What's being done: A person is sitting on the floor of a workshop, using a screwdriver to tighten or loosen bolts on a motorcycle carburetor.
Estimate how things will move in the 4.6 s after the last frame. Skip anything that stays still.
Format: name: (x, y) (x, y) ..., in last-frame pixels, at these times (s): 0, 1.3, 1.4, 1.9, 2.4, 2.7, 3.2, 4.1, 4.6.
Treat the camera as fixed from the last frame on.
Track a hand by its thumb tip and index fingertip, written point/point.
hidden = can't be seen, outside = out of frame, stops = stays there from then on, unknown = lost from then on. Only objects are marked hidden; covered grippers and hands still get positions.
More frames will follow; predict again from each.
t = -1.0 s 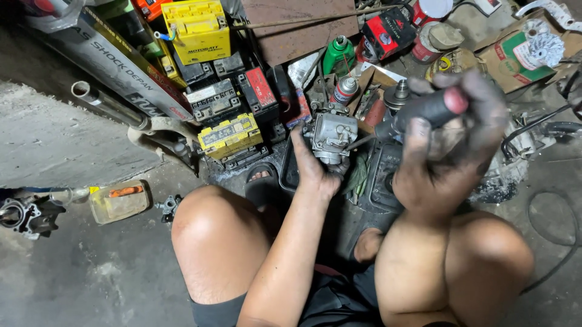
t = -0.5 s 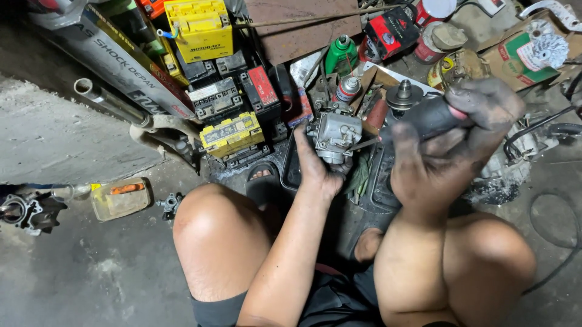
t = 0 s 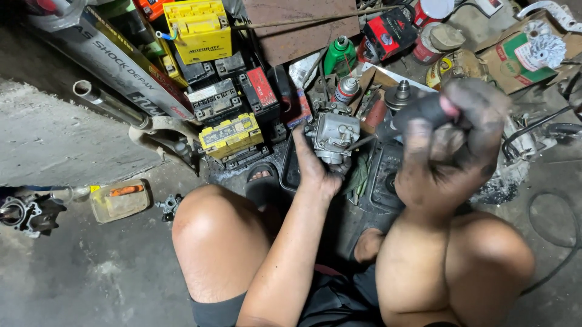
black and red screwdriver: (409, 119) (415, 130) (418, 121) (419, 124) (422, 121) (419, 125) (412, 121) (423, 132) (408, 148)
left hand: (302, 122)/(327, 123) (303, 122)/(340, 106) (301, 125)/(326, 124) (300, 125)/(327, 124) (302, 125)/(328, 123) (302, 123)/(342, 109) (304, 124)/(346, 112) (305, 123)/(329, 124) (302, 125)/(328, 125)
right hand: (417, 121)/(448, 91) (410, 118)/(444, 94) (423, 119)/(495, 77) (442, 134)/(473, 70) (419, 113)/(496, 70) (411, 115)/(472, 77) (417, 123)/(464, 81) (431, 136)/(464, 97) (380, 147)/(439, 119)

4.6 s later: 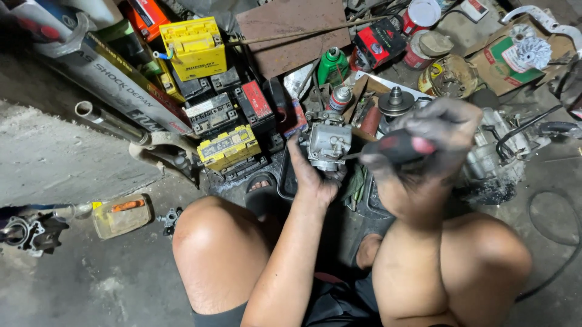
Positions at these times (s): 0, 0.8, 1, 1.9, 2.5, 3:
silver metal carburetor: (328, 144) (323, 143) (322, 142) (320, 141) (313, 138) (313, 138)
black and red screwdriver: (389, 150) (389, 181) (378, 173) (417, 139) (358, 139) (360, 136)
left hand: (295, 133)/(321, 131) (292, 135)/(317, 124) (290, 135)/(317, 124) (286, 129)/(311, 130) (275, 123)/(307, 124) (280, 137)/(308, 122)
right hand: (364, 149)/(416, 121) (355, 193)/(396, 165) (365, 196)/(389, 158) (391, 145)/(402, 126) (335, 160)/(352, 134) (336, 159)/(352, 124)

